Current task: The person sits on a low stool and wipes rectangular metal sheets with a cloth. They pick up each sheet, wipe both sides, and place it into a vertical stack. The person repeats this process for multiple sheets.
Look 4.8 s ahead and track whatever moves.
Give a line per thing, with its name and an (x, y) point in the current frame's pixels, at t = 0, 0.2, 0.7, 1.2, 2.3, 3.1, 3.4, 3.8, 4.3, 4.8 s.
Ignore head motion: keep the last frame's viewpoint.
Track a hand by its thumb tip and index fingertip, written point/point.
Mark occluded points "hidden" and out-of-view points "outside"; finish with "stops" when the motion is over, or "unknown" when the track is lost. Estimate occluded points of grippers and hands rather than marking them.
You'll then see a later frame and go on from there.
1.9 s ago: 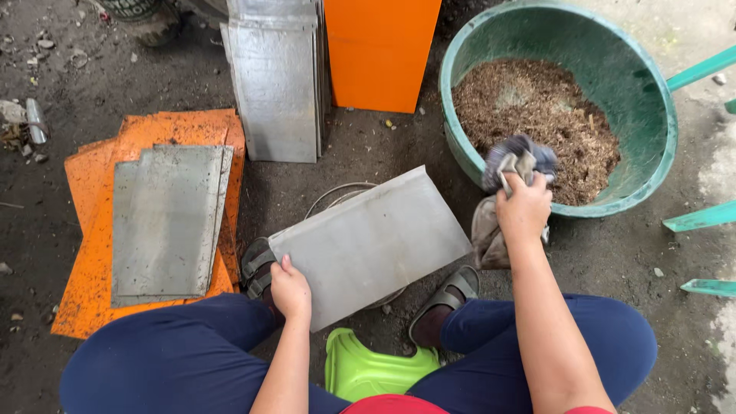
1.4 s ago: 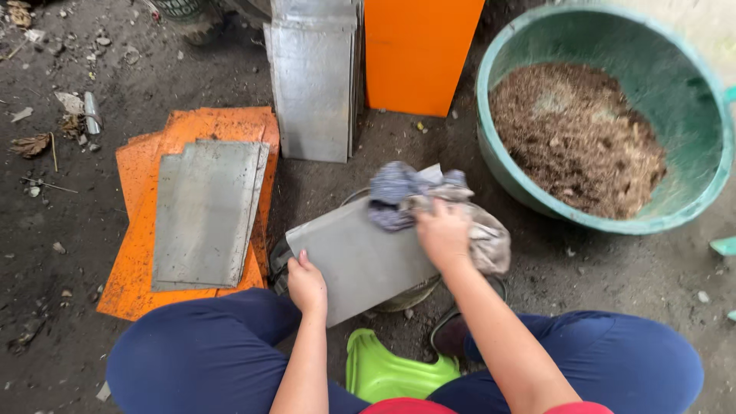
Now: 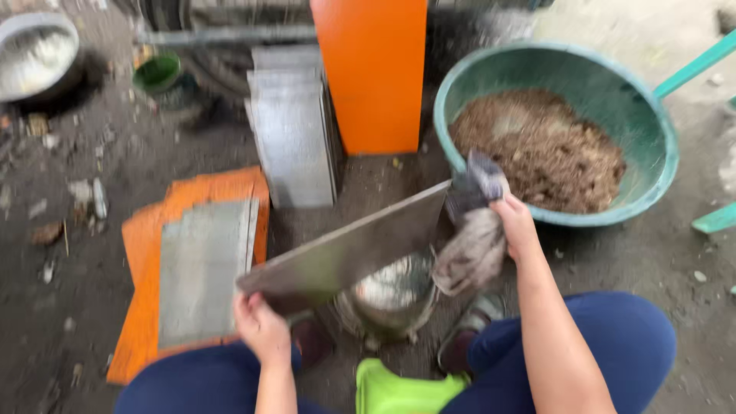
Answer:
gray and blue bunched cloth: (471, 224) (447, 237) (497, 105) (438, 132) (422, 277) (446, 188) (466, 192) (442, 229) (432, 265) (502, 209)
rectangular silver metal sheet: (351, 253) (352, 258) (428, 205) (406, 210) (357, 225) (346, 247) (351, 245) (340, 258) (325, 268) (369, 259)
left hand: (258, 294)/(259, 285) (267, 303)/(271, 296) (351, 279)/(358, 274) (353, 243)/(329, 230) (307, 256)/(305, 243) (269, 293)/(192, 306) (276, 263)/(271, 265) (244, 294)/(246, 300) (213, 293)/(227, 305) (267, 258)/(280, 264)
right hand: (485, 204)/(479, 193) (457, 216)/(449, 201) (509, 141)/(510, 111) (444, 162)/(443, 133) (412, 237)/(406, 230) (433, 205)/(434, 190) (465, 196)/(468, 184) (448, 202)/(452, 207) (420, 230)/(418, 222) (508, 194)/(503, 173)

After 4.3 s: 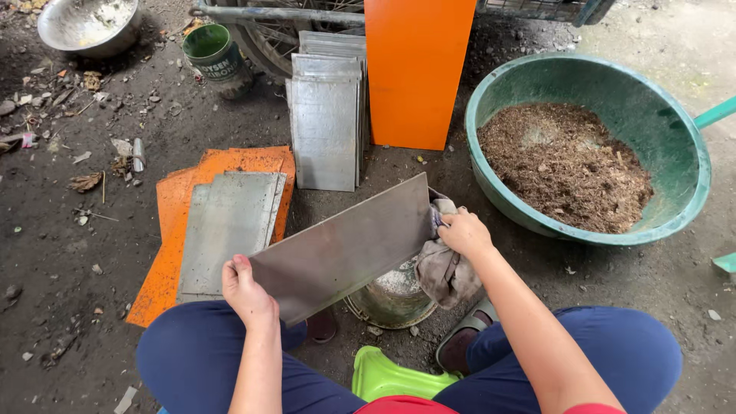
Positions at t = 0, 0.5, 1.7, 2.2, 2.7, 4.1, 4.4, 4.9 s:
gray and blue bunched cloth: (446, 262) (524, 216) (532, 196) (363, 240) (501, 214) (604, 171) (608, 173) (404, 249)
rectangular silver metal sheet: (343, 250) (385, 248) (393, 263) (401, 258) (399, 260) (396, 251) stops
left hand: (238, 256)/(249, 270) (289, 233)/(299, 242) (307, 271)/(310, 272) (324, 279)/(329, 280) (324, 268)/(326, 270) (308, 201)/(291, 183) (314, 258)/(296, 254) (348, 299)/(341, 284)
right hand: (439, 226)/(438, 218) (532, 202)/(531, 180) (540, 190)/(542, 175) (332, 271)/(328, 252) (495, 223)/(494, 211) (631, 173)/(644, 156) (645, 141)/(646, 133) (408, 242)/(406, 195)

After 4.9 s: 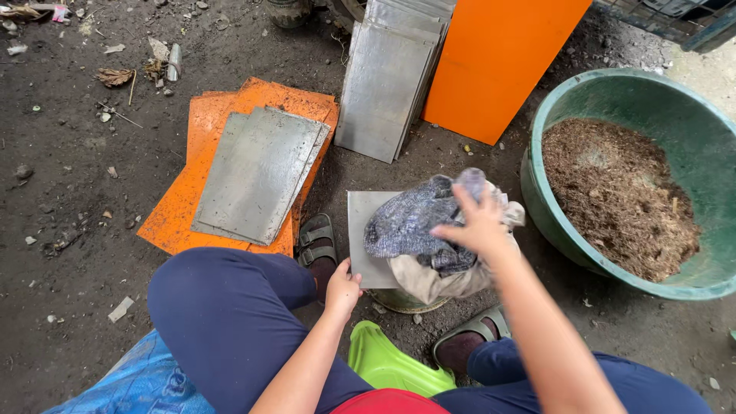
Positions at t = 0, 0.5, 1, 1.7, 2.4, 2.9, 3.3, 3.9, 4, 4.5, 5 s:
gray and blue bunched cloth: (437, 239) (402, 214) (420, 248) (526, 292) (528, 283) (591, 277) (526, 242) (390, 255) (404, 253) (554, 234) (434, 233)
rectangular silver metal sheet: (425, 239) (438, 241) (442, 253) (427, 246) (438, 239) (412, 223) (411, 229) (433, 239) (435, 248) (437, 246) (428, 247)
left hand: (361, 272)/(356, 254) (360, 277)/(357, 262) (357, 274)/(357, 264) (357, 298)/(362, 253) (337, 227)/(356, 217) (348, 198)/(347, 185) (358, 249)/(354, 250) (363, 255)/(353, 242) (352, 258)/(348, 228) (359, 237)/(349, 232) (357, 241)/(350, 246)
right hand: (443, 234)/(454, 185) (377, 217)/(377, 203) (392, 262)/(398, 247) (546, 267)/(548, 263) (541, 257)/(539, 247) (621, 262)/(626, 244) (547, 232)/(558, 207) (376, 280)/(359, 233) (391, 279)/(393, 237) (549, 227)/(563, 198) (408, 259)/(425, 226)

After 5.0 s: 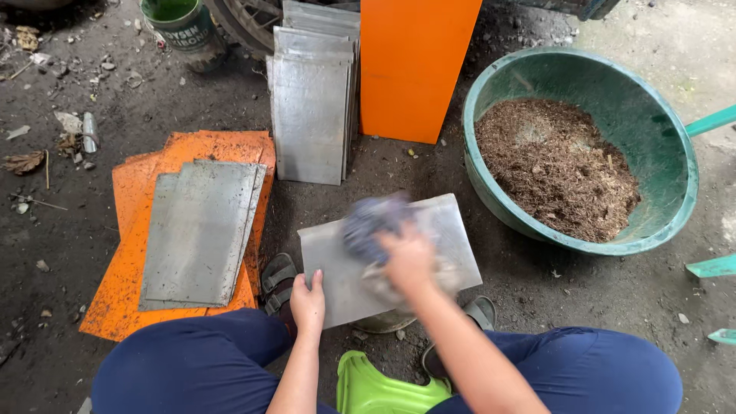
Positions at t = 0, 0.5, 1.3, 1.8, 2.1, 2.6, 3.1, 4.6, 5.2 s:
gray and blue bunched cloth: (391, 244) (521, 250) (513, 247) (422, 245) (370, 262) (528, 237) (414, 244) (407, 271) (400, 291)
rectangular silver metal sheet: (389, 260) (374, 263) (322, 286) (390, 278) (399, 270) (398, 268) (308, 67) (312, 130) (300, 137)
left hand: (318, 270)/(313, 276) (424, 287)/(440, 254) (293, 208)/(253, 222) (321, 265)/(309, 278) (325, 274)/(315, 281) (322, 248)/(320, 255) (250, 45)/(254, 29) (275, 154)/(285, 135) (330, 199)/(345, 185)
right hand: (372, 276)/(381, 238) (523, 243)/(540, 219) (511, 235)/(529, 210) (412, 268)/(411, 231) (362, 283)/(360, 252) (526, 219)/(540, 203) (404, 257)/(396, 233) (391, 287)/(377, 265) (381, 301)/(375, 296)

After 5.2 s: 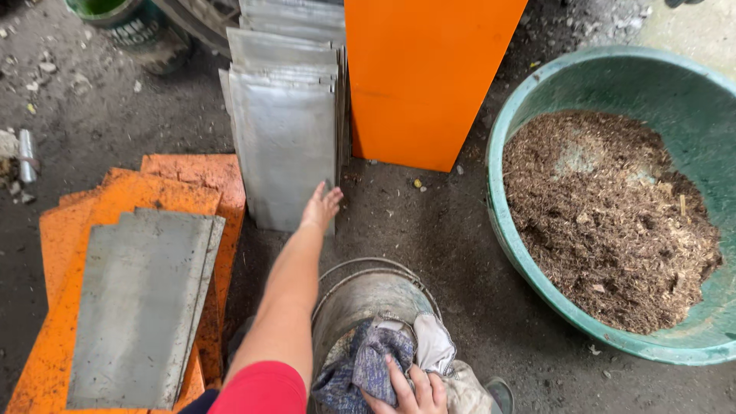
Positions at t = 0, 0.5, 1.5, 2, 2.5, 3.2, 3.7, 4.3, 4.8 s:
gray and blue bunched cloth: (397, 374) (413, 356) (423, 319) (413, 325) (460, 313) (608, 335) (331, 334) (372, 323) (615, 305)
rectangular silver metal sheet: (285, 152) (266, 152) stops
rectangular silver metal sheet: (147, 308) (147, 308) (147, 308) (128, 311) outside (366, 335) (388, 322) (388, 330) (378, 343)
left hand: (322, 224)/(341, 205) (229, 213)/(252, 194) (178, 356)/(180, 346) (149, 339)/(157, 339) outside (290, 364)/(288, 361) (296, 340)/(292, 332) (303, 332)/(312, 326) (293, 331)/(290, 322)
right hand: (372, 386)/(365, 382) (394, 377)/(375, 351) (407, 333)/(385, 308) (397, 339)/(381, 311) (452, 324)/(464, 289) (617, 319)/(654, 283) (300, 367)/(283, 337) (366, 341)/(353, 318) (616, 295)/(633, 267)

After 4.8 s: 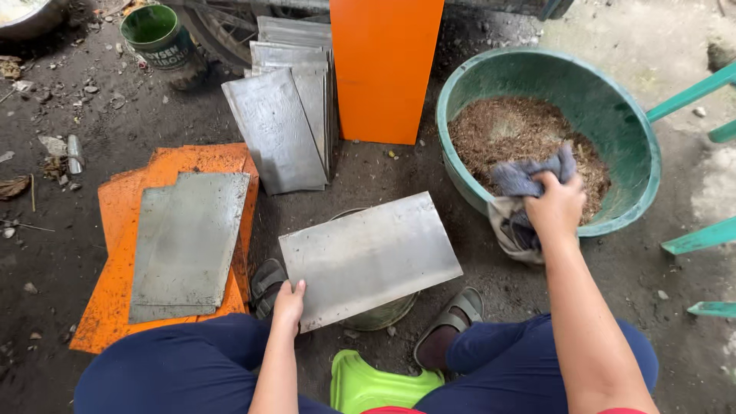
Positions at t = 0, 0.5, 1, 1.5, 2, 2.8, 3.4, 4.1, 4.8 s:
gray and blue bunched cloth: (529, 205) (324, 251) (485, 226) (403, 221) (405, 251) (419, 228) (467, 225) (503, 239) (411, 251)
rectangular silver metal sheet: (370, 260) (382, 260) (377, 264) (375, 262) (373, 260) (380, 261) (377, 251) (377, 257) (385, 273)
left hand: (301, 272)/(297, 272) (302, 273)/(289, 275) (306, 271)/(294, 277) (309, 270)/(307, 274) (310, 276)/(308, 280) (322, 290)/(302, 287) (310, 270)/(289, 263) (312, 249)/(307, 242) (362, 300)/(344, 289)
right hand: (528, 197)/(534, 176) (305, 278)/(295, 263) (486, 216)/(492, 199) (406, 226)/(406, 205) (400, 276)/(404, 257) (393, 239)/(402, 211) (451, 228)/(462, 208) (510, 223)/(523, 208) (416, 288)/(384, 273)

